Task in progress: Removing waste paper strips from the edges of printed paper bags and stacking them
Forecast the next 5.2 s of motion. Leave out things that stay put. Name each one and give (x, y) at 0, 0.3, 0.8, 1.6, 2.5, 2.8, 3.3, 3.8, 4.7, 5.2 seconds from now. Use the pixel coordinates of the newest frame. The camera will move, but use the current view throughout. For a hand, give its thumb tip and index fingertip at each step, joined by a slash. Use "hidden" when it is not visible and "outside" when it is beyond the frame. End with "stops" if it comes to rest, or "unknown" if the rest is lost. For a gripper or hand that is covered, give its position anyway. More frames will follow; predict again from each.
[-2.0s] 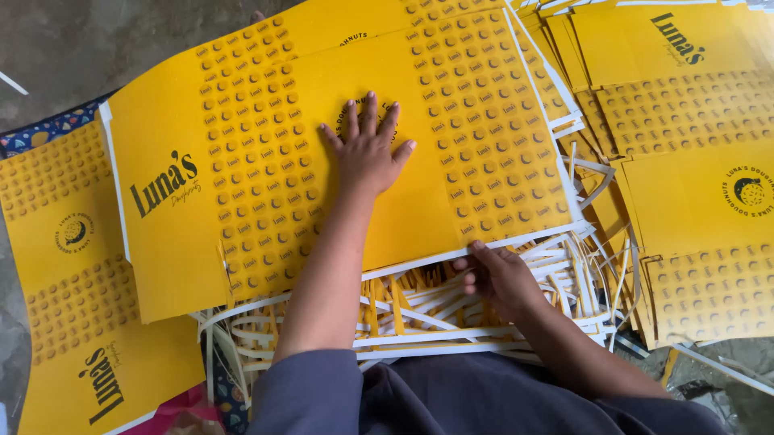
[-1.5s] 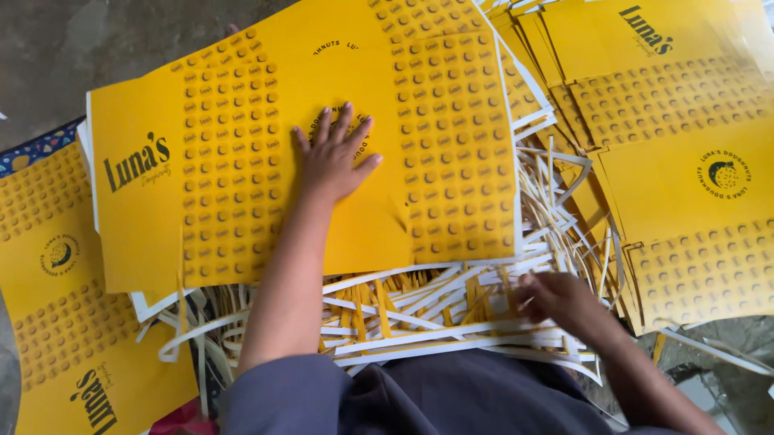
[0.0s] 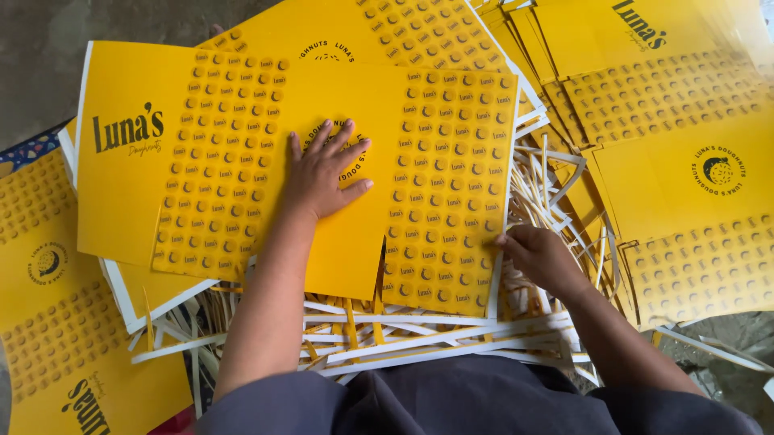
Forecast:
yellow printed paper bag sheet: (296, 172) (297, 167) (295, 167) (296, 163) (295, 164) (297, 164) (295, 164) (292, 161) (338, 149) (574, 98)
white waste paper strip: (498, 260) (506, 255) (504, 224) (505, 227) (504, 228) (538, 233) (514, 208) (541, 215) hidden hidden
left hand: (370, 180)/(370, 142) (372, 182)/(371, 144) (369, 182)/(369, 144) (368, 186)/(371, 149) (370, 186)/(374, 149) (370, 184)/(374, 148) (371, 185)/(373, 148) (369, 183)/(372, 147) (457, 227)/(481, 194) (470, 310)/(487, 276)
right hand: (498, 239)/(504, 255) (496, 251)/(510, 261) (494, 185)/(496, 208) (498, 205)/(506, 221) (502, 204)/(506, 225) (534, 192)/(527, 206) (563, 147)/(526, 156) (571, 115)/(566, 126) (539, 194)/(536, 202) (717, 263)/(710, 269)

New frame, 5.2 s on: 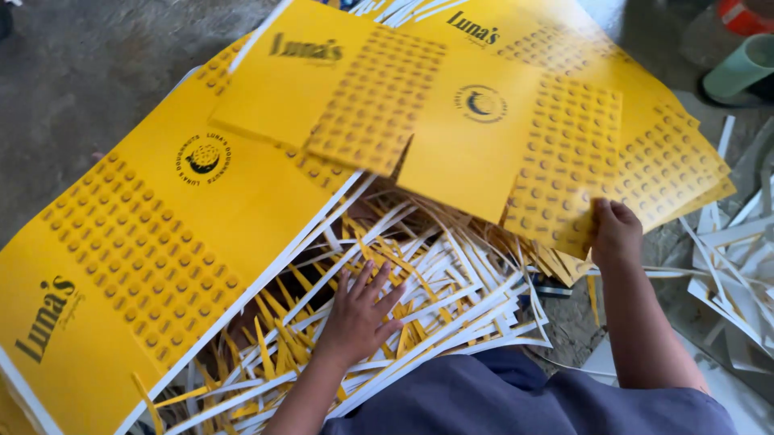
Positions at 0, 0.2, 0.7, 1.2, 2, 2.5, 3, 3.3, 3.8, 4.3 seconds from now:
yellow printed paper bag sheet: (429, 106) (500, 108) (533, 109) (529, 112) (303, 262) stops
yellow printed paper bag sheet: (169, 208) (169, 208) (169, 208) (169, 208) (169, 208) (172, 197) (156, 214) (146, 217) (167, 206) (159, 211)
left hand: (404, 323)/(405, 286) (403, 322)/(404, 287) (380, 307)/(380, 280) (311, 329)/(299, 300) (223, 400)/(188, 386) (173, 416)/(145, 409) outside/(132, 420) outside/(116, 427) (150, 431)/outside (140, 425)/outside
right hand: (599, 198)/(597, 205) (619, 225)/(613, 230) (634, 243)/(626, 249) (533, 217)/(549, 192) (282, 278)/(254, 258) (236, 299)/(207, 277) (195, 295)/(186, 291) (189, 281)/(183, 288) (273, 260)/(257, 262) (249, 299)/(215, 269)

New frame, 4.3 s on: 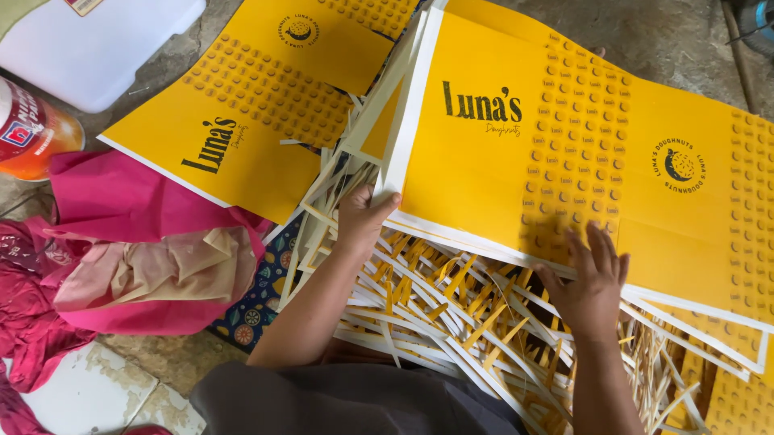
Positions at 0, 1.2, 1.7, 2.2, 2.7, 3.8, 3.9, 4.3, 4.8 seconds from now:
yellow printed paper bag sheet: (611, 163) (628, 185) (588, 210) (574, 160) (611, 189) (628, 195) (624, 197) (627, 193) (646, 208)
yellow printed paper bag sheet: hidden (607, 66) (506, 124) stops
left hand: (400, 196)/(380, 210) (389, 168)/(421, 160) (353, 160)/(398, 136) (361, 173)/(402, 153) (486, 308)/(473, 307) (432, 270)/(432, 271) (440, 264)/(439, 252) (468, 283)/(464, 292) (464, 284)/(457, 298)
right hand: (538, 266)/(568, 232) (568, 321)/(569, 282) (595, 381)/(581, 334) (562, 288)/(573, 251) (619, 282)/(629, 264) (539, 228)/(550, 197) (542, 222)/(553, 194) (580, 231)/(587, 207) (589, 225)/(591, 203)

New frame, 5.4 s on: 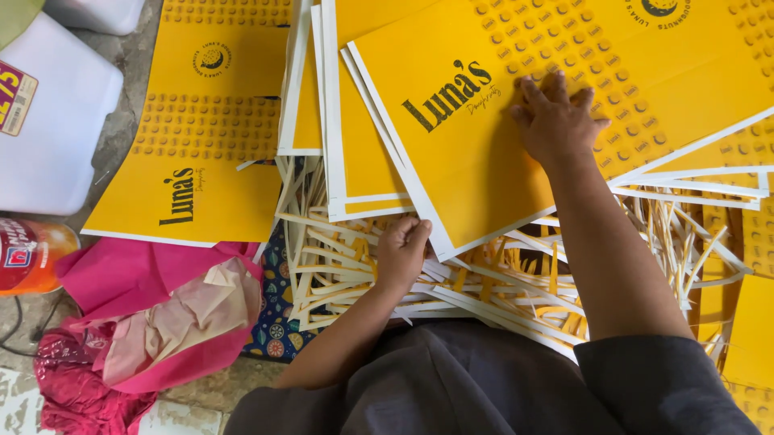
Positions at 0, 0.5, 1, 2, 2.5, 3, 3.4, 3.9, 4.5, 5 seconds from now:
yellow printed paper bag sheet: (580, 73) (583, 76) (583, 83) (589, 94) (591, 95) (597, 109) (601, 119) (591, 135) (583, 143) (580, 145)
white waste paper strip: hidden hidden (523, 208) (527, 212) (522, 218) (558, 222) (556, 239) (545, 257) (534, 267) (549, 266)
left hand: (428, 222)/(421, 248) (410, 222)/(408, 242) (409, 209)/(399, 199) (467, 124)/(452, 83) (467, 124)/(454, 85) (452, 133)/(450, 93) (448, 137)/(448, 97) (423, 139)/(438, 99) (547, 156)/(536, 90) (536, 157)/(536, 92)
right hand: (515, 106)/(525, 80) (523, 97)/(532, 75) (513, 216)/(502, 231) (499, 213)/(483, 233) (472, 236)/(473, 255) (560, 216)/(550, 231) (541, 240)/(544, 257) (556, 249)/(545, 265) (533, 260)/(519, 274) (573, 269)/(548, 280)

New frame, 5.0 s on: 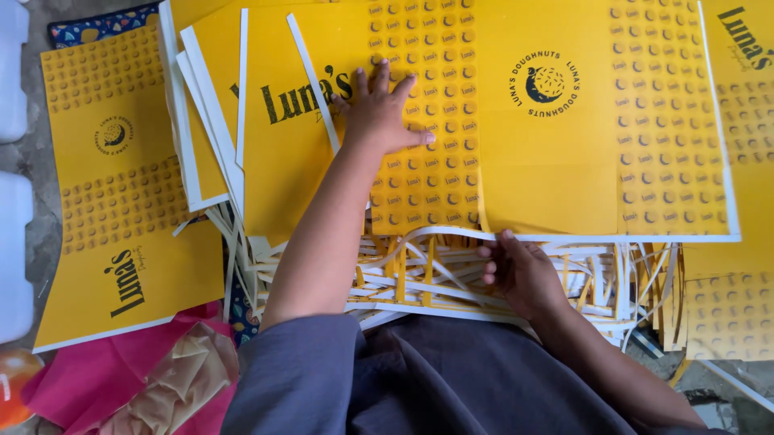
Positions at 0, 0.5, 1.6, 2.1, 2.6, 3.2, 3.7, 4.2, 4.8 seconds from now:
yellow printed paper bag sheet: (474, 111) (467, 114) (375, 116) (370, 115) (370, 112) (371, 112) (371, 120) stops
white waste paper strip: (484, 236) (490, 267) (447, 236) (454, 236) (474, 272) (476, 261) (457, 311) (464, 325) (478, 326)
left hand: (433, 138)/(413, 75) (422, 140)/(405, 78) (400, 110)/(380, 64) (421, 106)/(393, 62) (421, 107)/(395, 63) (413, 118)/(392, 74) (409, 134)/(397, 84) (409, 137)/(403, 86) (407, 139)/(402, 89)
right hand: (506, 232)/(487, 249) (503, 261)/(488, 282) (515, 235)/(496, 232) (507, 220)/(500, 227) (533, 250)/(509, 251) (588, 232)/(583, 241) (567, 293)/(567, 308) (570, 294)/(564, 304) (577, 246)/(583, 263)

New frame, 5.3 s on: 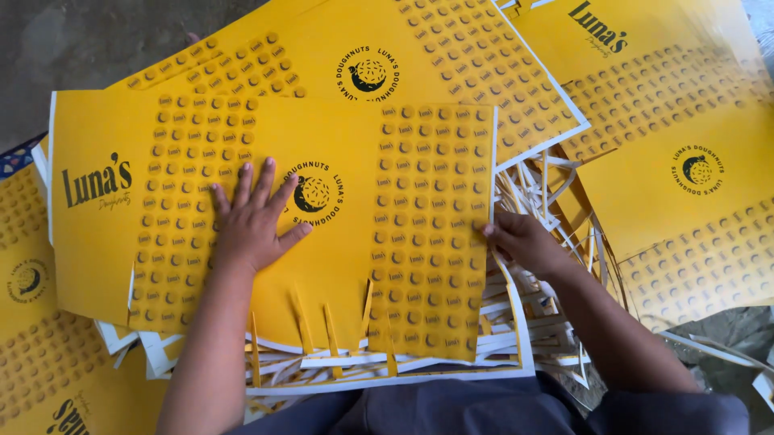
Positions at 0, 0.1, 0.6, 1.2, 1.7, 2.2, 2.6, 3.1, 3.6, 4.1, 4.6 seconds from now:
yellow printed paper bag sheet: (272, 217) (273, 219) (272, 217) (270, 217) (265, 206) (263, 210) (356, 160) (686, 134) (703, 155) (683, 155) (680, 152)
white waste paper strip: (435, 378) (434, 376) (434, 369) (438, 367) (412, 358) hidden hidden hidden hidden hidden hidden
left hand: (313, 221)/(295, 174) (314, 222)/(299, 175) (313, 224)/(298, 176) (314, 221)/(299, 173) (308, 192)/(281, 157) (415, 305)/(405, 261) (402, 348)/(400, 312) (401, 344)/(400, 310) stops
right hand: (483, 229)/(491, 247) (489, 239)/(497, 254) (491, 179)/(491, 193) (538, 207)/(539, 210) (465, 258)/(478, 236) (491, 234)/(491, 228) (601, 217)/(600, 221) (690, 298)/(684, 296) (668, 309)/(665, 310) (655, 314)/(652, 316) (650, 316)/(645, 315)

